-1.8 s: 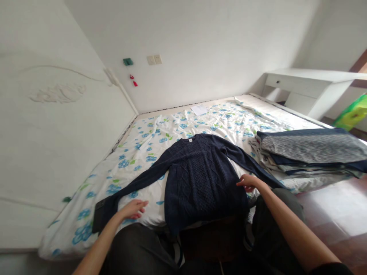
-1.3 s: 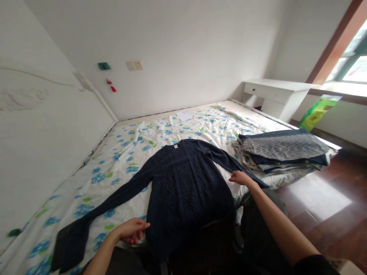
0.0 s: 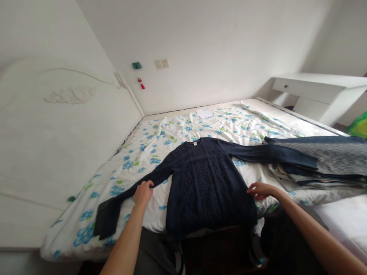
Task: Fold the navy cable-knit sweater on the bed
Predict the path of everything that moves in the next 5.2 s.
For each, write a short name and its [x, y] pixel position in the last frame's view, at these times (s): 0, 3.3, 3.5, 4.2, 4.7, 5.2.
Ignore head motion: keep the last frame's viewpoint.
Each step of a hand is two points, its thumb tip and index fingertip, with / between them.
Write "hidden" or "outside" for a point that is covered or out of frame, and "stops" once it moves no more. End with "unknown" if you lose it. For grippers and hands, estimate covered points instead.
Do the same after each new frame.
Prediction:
left hand: [151, 190]/[153, 186] [175, 188]/[169, 173] [176, 188]/[170, 173] [180, 177]/[180, 169] [178, 176]/[179, 169] [178, 174]/[180, 167]

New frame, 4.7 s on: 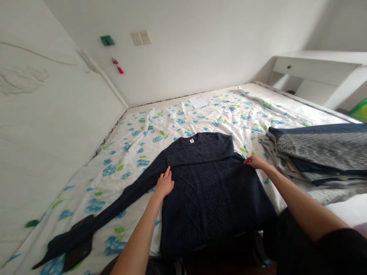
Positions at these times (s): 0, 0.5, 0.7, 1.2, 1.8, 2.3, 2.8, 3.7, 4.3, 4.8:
left hand: [170, 181]/[172, 171] [171, 179]/[173, 169] [170, 179]/[173, 169] [170, 175]/[171, 167] [171, 183]/[173, 179] [171, 184]/[173, 179] [172, 185]/[174, 178] [154, 189]/[153, 182] [99, 214]/[91, 221] unknown

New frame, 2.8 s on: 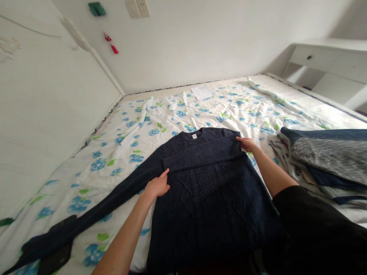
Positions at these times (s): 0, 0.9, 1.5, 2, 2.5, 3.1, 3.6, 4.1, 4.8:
navy cable-knit sweater: [209, 191] [213, 195] [211, 198] [213, 198] [215, 199] [204, 189] [206, 188] [206, 189] [203, 188]
left hand: [167, 187]/[170, 179] [145, 191]/[146, 182] [78, 221]/[66, 231] unknown

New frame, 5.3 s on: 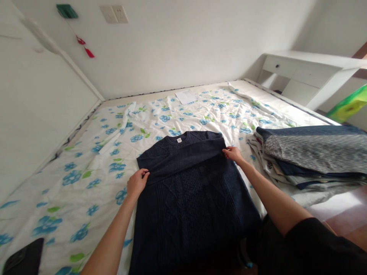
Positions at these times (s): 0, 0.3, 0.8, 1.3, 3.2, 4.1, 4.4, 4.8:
navy cable-knit sweater: [190, 192] [190, 192] [190, 192] [193, 193] [196, 187] stops
left hand: [148, 173]/[148, 171] [139, 168]/[139, 168] [148, 162]/[150, 160] [145, 162]/[145, 159] [155, 271]/[154, 245] [147, 261]/[132, 260] [150, 238]/[133, 240] [148, 207]/[142, 209]

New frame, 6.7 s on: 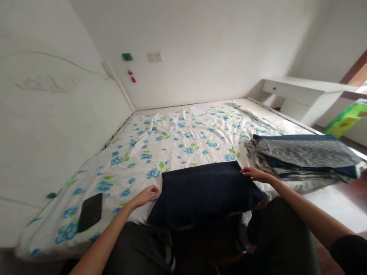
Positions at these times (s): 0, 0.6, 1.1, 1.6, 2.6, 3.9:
navy cable-knit sweater: [205, 193] [204, 194] [204, 201] [198, 157] [204, 179] [203, 176]
left hand: [158, 199]/[157, 196] [163, 209]/[164, 205] [159, 201]/[158, 194] [151, 159]/[152, 157] [174, 174]/[169, 177] [193, 195]/[193, 194]
right hand: [240, 175]/[241, 174] [246, 193]/[242, 187] [244, 181]/[244, 181] [242, 148]/[242, 149] unknown

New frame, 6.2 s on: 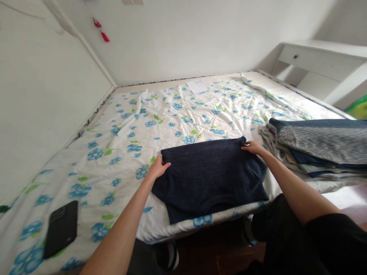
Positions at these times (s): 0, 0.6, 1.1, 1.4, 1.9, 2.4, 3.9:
right hand: [241, 148]/[245, 144] [222, 151]/[223, 143] [232, 145]/[239, 140] [233, 147]/[239, 140] [172, 163]/[174, 151] [217, 149]/[217, 142] [240, 147]/[245, 150]

